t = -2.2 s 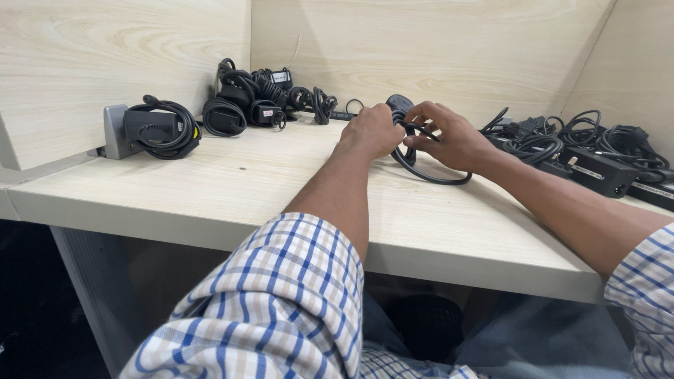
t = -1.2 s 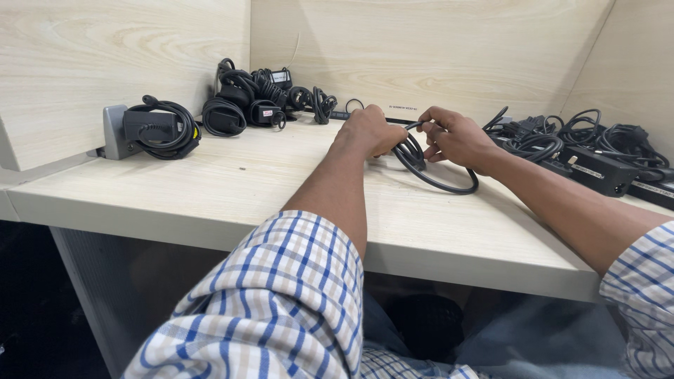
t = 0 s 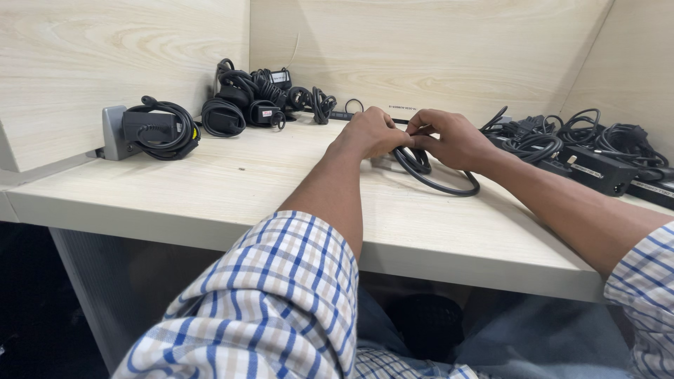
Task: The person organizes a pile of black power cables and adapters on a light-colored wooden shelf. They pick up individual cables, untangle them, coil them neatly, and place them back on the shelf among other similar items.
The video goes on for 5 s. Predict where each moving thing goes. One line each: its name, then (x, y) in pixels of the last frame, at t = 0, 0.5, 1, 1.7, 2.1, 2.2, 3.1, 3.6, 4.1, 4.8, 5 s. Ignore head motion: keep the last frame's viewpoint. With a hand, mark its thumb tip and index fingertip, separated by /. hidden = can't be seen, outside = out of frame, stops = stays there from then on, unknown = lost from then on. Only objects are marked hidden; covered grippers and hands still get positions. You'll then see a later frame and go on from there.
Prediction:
black power cord with plug: (418, 160) (412, 158) (413, 155) (403, 153) (389, 153) (388, 153) (368, 143) (375, 133) (386, 132) (380, 119) (384, 120)
left hand: (410, 147)/(392, 134) (398, 141)/(389, 132) (392, 137)/(395, 135) (383, 139)/(386, 120) (369, 132)/(367, 120) (365, 132)/(361, 122) (350, 122)/(324, 116) (350, 110)/(354, 127) (375, 120)/(378, 129) (372, 123)/(351, 116) (377, 124)/(376, 117)
right hand: (412, 142)/(412, 135) (420, 133)/(415, 131) (421, 153)/(409, 125) (415, 135)/(425, 132) (446, 142)/(457, 141) (447, 147)/(456, 143) (393, 170)/(399, 173) (412, 162)/(406, 160) (398, 149)/(399, 159) (402, 145)/(397, 150) (402, 145)/(397, 149)

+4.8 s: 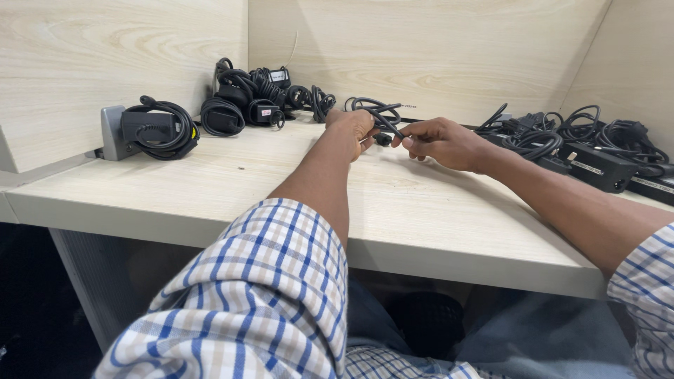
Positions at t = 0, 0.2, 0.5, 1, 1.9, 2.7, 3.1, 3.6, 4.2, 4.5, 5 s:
black power cord with plug: (379, 118) (384, 119) (377, 110) (368, 101) (391, 110) (410, 121) (411, 125) (411, 122) (402, 122) (412, 138) (420, 147)
left hand: (371, 122)/(350, 115) (376, 123)/(375, 117) (373, 122)/(365, 108) (366, 110)/(358, 100) (389, 115)/(384, 112) (403, 119)/(403, 129) (400, 124)/(376, 130) (403, 130)/(399, 133) (398, 125)/(394, 130) (407, 131)/(404, 142) (412, 133)/(410, 148)
right hand: (402, 144)/(397, 149) (402, 144)/(397, 148) (402, 141)/(397, 141) (400, 142)/(393, 145) (407, 118)/(407, 142) (424, 101)/(408, 125) (432, 96)/(414, 121) (441, 110)/(428, 122) (424, 121)/(415, 119) (434, 128)/(423, 124) (435, 132)/(423, 140)

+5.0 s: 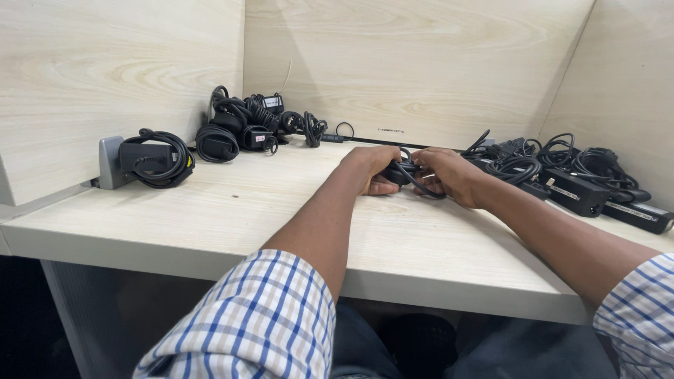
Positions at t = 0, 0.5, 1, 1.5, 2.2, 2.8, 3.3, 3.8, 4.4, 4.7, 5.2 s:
black power cord with plug: (405, 171) (400, 165) (397, 162) (411, 163) (402, 163) (396, 168) (374, 167) (368, 167) (371, 172) (378, 170) (385, 170)
left hand: (398, 157)/(396, 172) (400, 163)/(395, 166) (401, 169)/(396, 162) (404, 170)/(402, 163) (384, 156)/(381, 154) (366, 150)/(371, 138) (346, 147)/(346, 142) (339, 145)/(340, 150) (343, 158)/(355, 153) (354, 156)/(357, 156) (358, 163)/(361, 164)
right hand: (420, 157)/(409, 164) (415, 163)/(409, 144) (417, 182)/(403, 143) (422, 185)/(422, 150) (422, 158)/(425, 142) (505, 115)/(480, 148) (440, 148)/(432, 159) (445, 185)/(435, 168) (461, 193)/(451, 176) (450, 175)/(464, 161) (445, 178)/(457, 143)

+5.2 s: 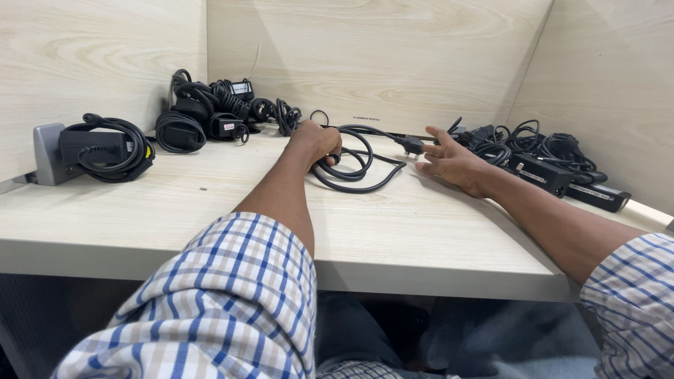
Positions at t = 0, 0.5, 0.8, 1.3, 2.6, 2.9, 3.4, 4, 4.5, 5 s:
black power cord with plug: (358, 158) (353, 150) (356, 152) (355, 148) (369, 145) (365, 145) (359, 145) (356, 140) (359, 145) (362, 143)
left hand: (331, 152)/(334, 153) (321, 127)/(328, 132) (318, 115)/(327, 121) (336, 126)/(343, 131) (364, 133)/(365, 138) (364, 136)/(360, 140) (348, 139)/(348, 141) (347, 138)/(347, 139) (355, 137)/(349, 140) (357, 139)/(355, 140)
right hand: (417, 165)/(429, 130) (393, 157)/(392, 174) (386, 163)/(400, 173) (365, 193)/(370, 191) (375, 159)/(392, 165) (373, 158)/(386, 155) (384, 155)/(387, 155) (376, 157)/(377, 156) (365, 166)/(359, 152) (370, 161)/(378, 168)

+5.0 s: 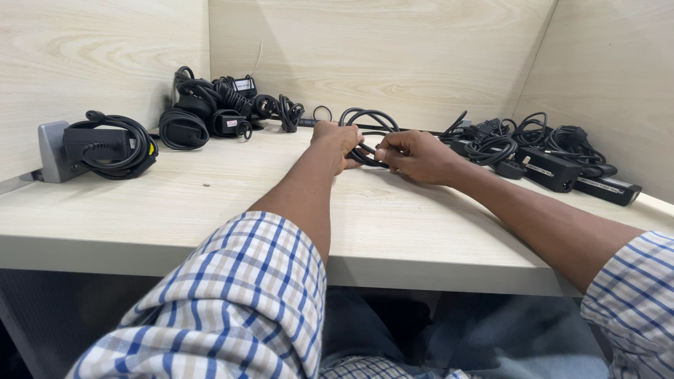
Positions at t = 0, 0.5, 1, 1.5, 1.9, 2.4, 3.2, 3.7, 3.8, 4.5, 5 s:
left hand: (361, 134)/(359, 134) (367, 140)/(361, 135) (354, 137)/(346, 137) (347, 136)/(338, 134) (344, 134)/(335, 130) (373, 135)/(368, 131) (341, 116)/(341, 122) (346, 132)/(340, 128) (339, 134)/(340, 134) (351, 117)/(351, 123) (369, 138)/(369, 149)
right hand: (374, 156)/(382, 163) (379, 147)/(384, 154) (385, 152)/(387, 152) (385, 154)/(382, 158) (392, 158)/(378, 152) (382, 154)/(384, 148) (390, 132)/(405, 148) (370, 170)/(381, 158) (373, 173)/(380, 158) (372, 164)/(382, 149) (387, 155)/(381, 141)

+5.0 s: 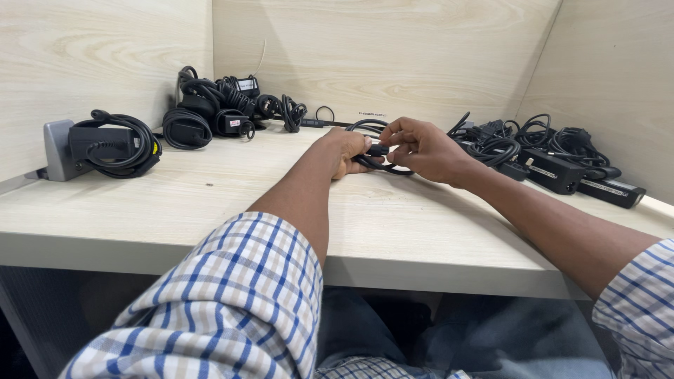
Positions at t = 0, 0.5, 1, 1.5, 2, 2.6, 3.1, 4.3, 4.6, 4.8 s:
black power cord with plug: (377, 148) (377, 145) (380, 145) (380, 145) (379, 144) (384, 136) (382, 134) (377, 130) (376, 129) (376, 122)
left hand: (371, 139)/(371, 149) (371, 133)/(365, 138) (352, 144)/(343, 136) (349, 132)/(347, 127) (345, 128)/(344, 128) (370, 116)/(370, 110) (369, 126)/(333, 107) (345, 107)/(353, 107) (334, 104)/(345, 98) (337, 114)/(346, 101)
right hand: (389, 155)/(383, 141) (405, 143)/(397, 130) (452, 133)/(440, 118) (428, 141)/(415, 138) (414, 165)/(423, 137) (428, 144)/(431, 133) (423, 141)/(425, 131) (416, 150)/(412, 145) (405, 155)/(418, 147) (407, 153)/(420, 141)

